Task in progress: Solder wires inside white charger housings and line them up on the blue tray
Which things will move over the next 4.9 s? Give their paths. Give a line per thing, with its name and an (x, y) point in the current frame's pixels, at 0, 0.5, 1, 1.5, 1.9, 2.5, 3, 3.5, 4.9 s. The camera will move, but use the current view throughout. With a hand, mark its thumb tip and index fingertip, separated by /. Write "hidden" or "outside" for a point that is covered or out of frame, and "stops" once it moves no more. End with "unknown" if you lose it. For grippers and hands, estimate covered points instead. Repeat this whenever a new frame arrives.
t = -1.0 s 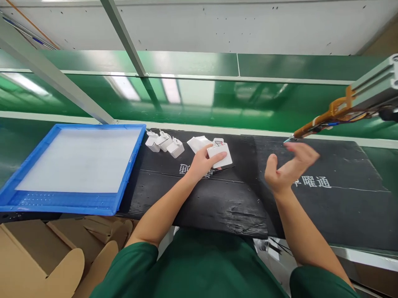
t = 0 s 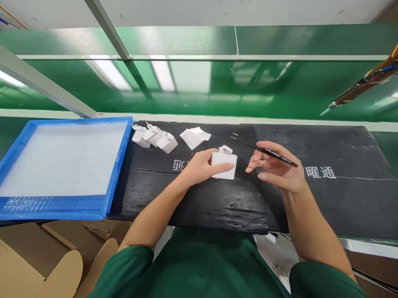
white charger housing: (224, 164) (227, 172) (228, 172) (227, 167) (228, 158) (229, 158) (230, 157) (231, 159) (226, 155)
black tweezers: (266, 151) (266, 164) (243, 166) (264, 167) (269, 179) (256, 189) (257, 187) (256, 188) (272, 168)
left hand: (233, 166)/(226, 163) (236, 174)/(228, 171) (239, 174)/(226, 175) (235, 172)/(229, 164) (238, 167)/(226, 157) (238, 167)/(227, 157) (236, 168)/(227, 159) (236, 169)/(227, 160) (232, 164)/(225, 155)
right hand: (259, 174)/(258, 146) (251, 160)/(249, 159) (242, 168)/(236, 167) (252, 164)/(251, 162) (252, 174)/(256, 170) (243, 176)/(238, 176) (244, 177)/(239, 177) (243, 181)/(239, 181) (262, 166)/(260, 162)

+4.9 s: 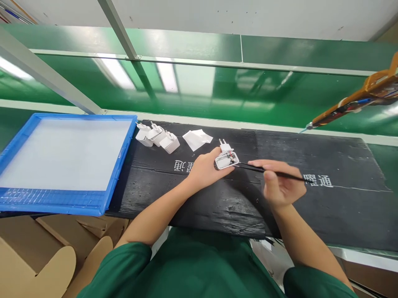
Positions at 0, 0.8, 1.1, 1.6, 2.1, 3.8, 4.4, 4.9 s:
white charger housing: (226, 158) (219, 159) (218, 155) (222, 156) (220, 157) (186, 160) stops
black tweezers: (272, 172) (238, 155) (236, 155) (235, 154) (233, 156) hidden hidden (236, 158)
bunch of white chargers: (157, 137) (157, 137) (157, 137) (157, 137) (157, 137) (160, 137) (167, 134) (129, 135)
left hand: (232, 168)/(226, 158) (224, 166)/(224, 154) (226, 160)/(225, 148) (223, 160)/(229, 147) (228, 159)/(225, 152) (158, 138)/(138, 121) (175, 144)/(154, 117) (75, 120)/(127, 113)
right hand: (262, 170)/(261, 166) (234, 160)/(233, 150) (234, 160)/(231, 151) (233, 160)/(230, 151) (232, 161)/(229, 151) (231, 161)/(229, 153) (231, 160)/(228, 153) (231, 159)/(231, 151)

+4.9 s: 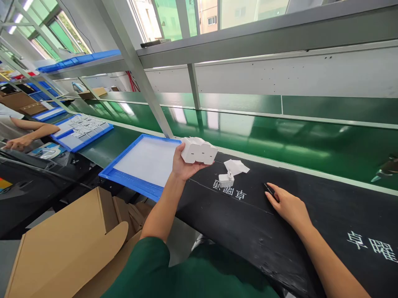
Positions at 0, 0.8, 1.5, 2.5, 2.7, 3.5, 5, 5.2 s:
white charger housing: (226, 180) (226, 180) (226, 180) (226, 180) (226, 180) (226, 180) (215, 162) (203, 155)
bunch of white chargers: (198, 151) (169, 162) (180, 152) (154, 141) (151, 139) hidden (152, 137) (152, 137)
blue tray with white liner: (146, 164) (144, 164) (151, 169) (157, 168) stops
left hand: (183, 139)/(200, 140) (154, 154)/(171, 155) (188, 159)/(175, 142) (160, 146)/(145, 141) (158, 144)/(151, 143) unknown
right hand: (267, 192)/(267, 185) (177, 184)/(172, 179) (174, 196)/(174, 193) (175, 200)/(174, 195) (173, 199)/(174, 195) (170, 199)/(171, 192) unknown

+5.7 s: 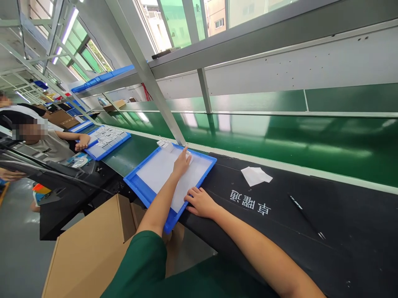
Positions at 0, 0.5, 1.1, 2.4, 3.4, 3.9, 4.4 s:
white charger housing: (187, 155) (185, 156) (175, 150) hidden (174, 148) stops
white tissue: (256, 175) (256, 175) (256, 175) (256, 175) (255, 173) (265, 188) (268, 188)
left hand: (190, 156)/(188, 146) (185, 155)/(185, 148) (178, 154)/(177, 149) unknown
right hand: (186, 209)/(185, 201) (187, 209)/(186, 202) (188, 209)/(186, 202) (187, 207)/(184, 200) (302, 213)/(297, 204) (311, 216)/(300, 210) (313, 219)/(297, 209)

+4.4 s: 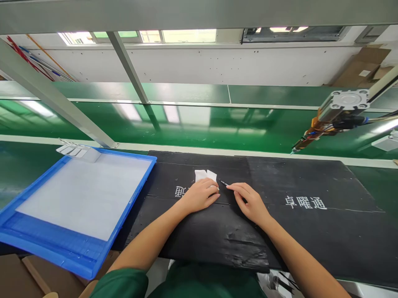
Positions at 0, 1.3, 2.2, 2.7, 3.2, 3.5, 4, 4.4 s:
right hand: (236, 192)/(226, 188) (235, 195)/(221, 188) (234, 193)/(229, 185) (233, 194)/(231, 183) (237, 195)/(237, 181) (240, 195)/(242, 179) (245, 187)/(249, 178) (244, 177)/(243, 170)

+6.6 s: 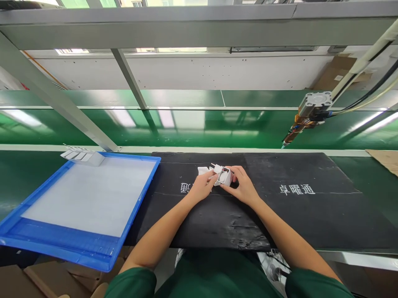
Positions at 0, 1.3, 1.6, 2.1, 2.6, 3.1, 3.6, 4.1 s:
gold and silver hanging nozzle tool: (303, 121) (266, 130) (251, 137) (253, 137) (255, 139) (264, 152) (261, 149) (259, 126)
white charger housing: (223, 175) (211, 172) (209, 171) (210, 172) (210, 172) (213, 177) (209, 173) (203, 168)
left hand: (219, 175)/(221, 175) (219, 180)/(218, 168) (218, 177)/(216, 172) (220, 178)/(217, 172) (221, 178)/(218, 172) (227, 184)/(221, 179) (221, 179)/(217, 170) (212, 172)/(211, 170)
right hand: (223, 184)/(224, 169) (238, 159)/(241, 142) (220, 172)/(219, 154) (224, 165)/(222, 151) (223, 176)/(223, 156) (224, 179)/(221, 164) (231, 180)/(224, 160) (236, 160)/(232, 146)

